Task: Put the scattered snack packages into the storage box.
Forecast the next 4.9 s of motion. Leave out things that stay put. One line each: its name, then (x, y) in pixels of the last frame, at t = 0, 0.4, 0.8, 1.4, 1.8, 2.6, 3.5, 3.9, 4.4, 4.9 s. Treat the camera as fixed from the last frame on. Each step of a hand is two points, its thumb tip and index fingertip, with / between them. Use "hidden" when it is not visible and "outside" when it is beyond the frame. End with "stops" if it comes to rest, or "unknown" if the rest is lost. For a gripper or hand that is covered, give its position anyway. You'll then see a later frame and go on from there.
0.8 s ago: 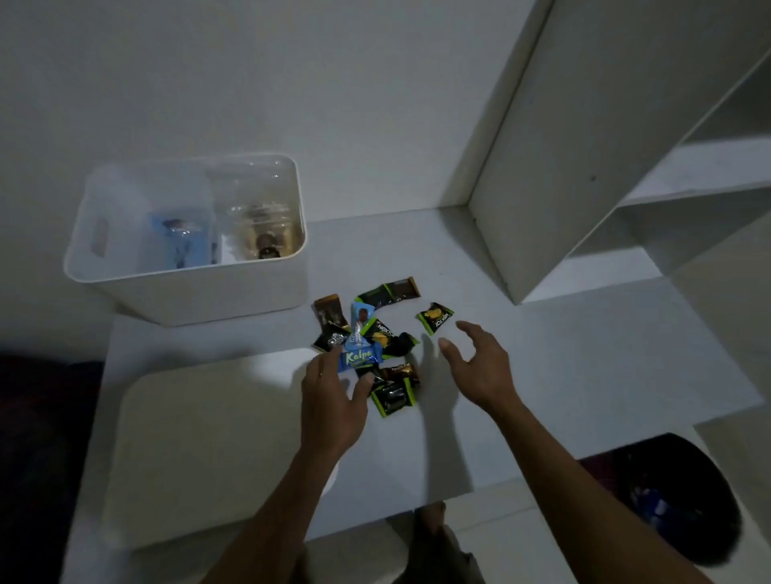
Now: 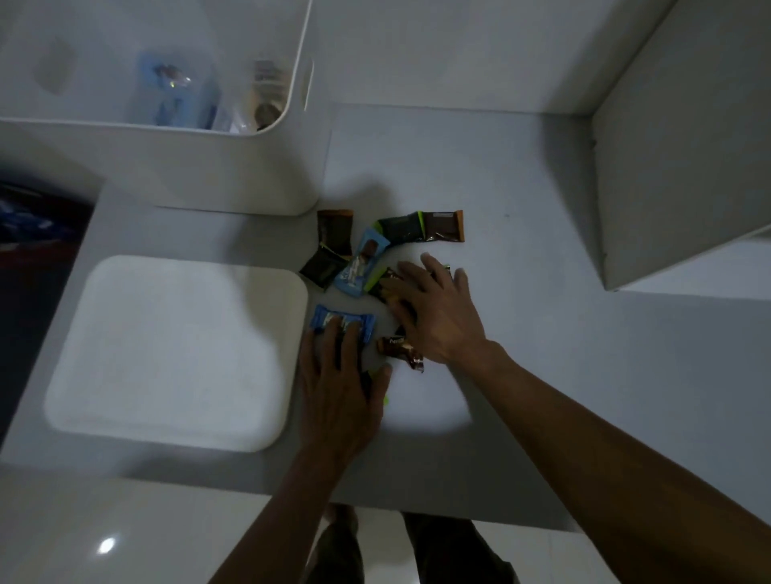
bunch of blue and green-black snack packets: (343, 326) (354, 334) (371, 323) (370, 320) (140, 89) hidden (234, 143) (234, 143) hidden hidden
bunch of brown and black-yellow snack packets: (405, 312) (423, 342) (429, 328) (436, 317) (253, 29) hidden hidden hidden hidden hidden
bunch of light blue, brown and black snack packets: (341, 253) (341, 253) (341, 253) (341, 253) (341, 253) (341, 253) (335, 232) (375, 259) (400, 249) (393, 240)
pair of green-black and brown snack packets: (420, 228) (420, 228) (420, 228) (420, 228) (420, 228) (420, 228) (419, 234) (466, 251) (484, 232) (467, 250)
left hand: (382, 369)/(348, 327) (368, 348)/(357, 324) (394, 328)/(376, 313) (378, 310)/(367, 298) outside outside/(102, 24) (350, 226)/(344, 212) (387, 252)/(374, 240) (429, 245)/(401, 236) (420, 231)/(397, 221)
right hand: (395, 303)/(389, 285) (393, 375)/(403, 327) (423, 325)/(433, 308) (428, 312)/(441, 279) (227, 3)/outside outside (368, 239)/(397, 206) (449, 252)/(462, 233) (461, 218)/(470, 205) (449, 228)/(468, 206)

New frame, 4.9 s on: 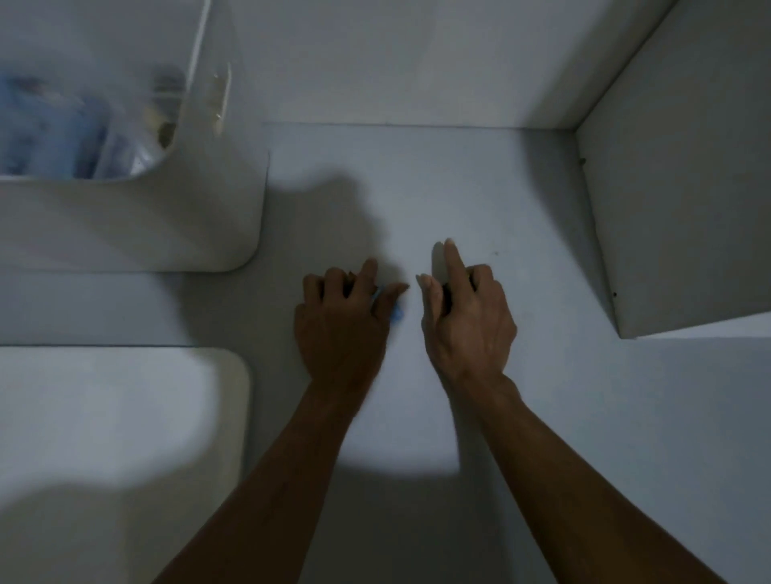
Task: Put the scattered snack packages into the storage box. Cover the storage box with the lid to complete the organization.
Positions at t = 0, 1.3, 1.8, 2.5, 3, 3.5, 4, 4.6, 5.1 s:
white storage box lid: (102, 476) (102, 476) (102, 476) (102, 476) (79, 492) outside outside (5, 65) (3, 65)
left hand: (394, 284)/(364, 270) outside unknown
right hand: (430, 278)/(451, 248) outside outside (171, 532)/(249, 472) (137, 545)/(239, 497) outside outside (48, 35)/(202, 11) (93, 42)/(210, 26)

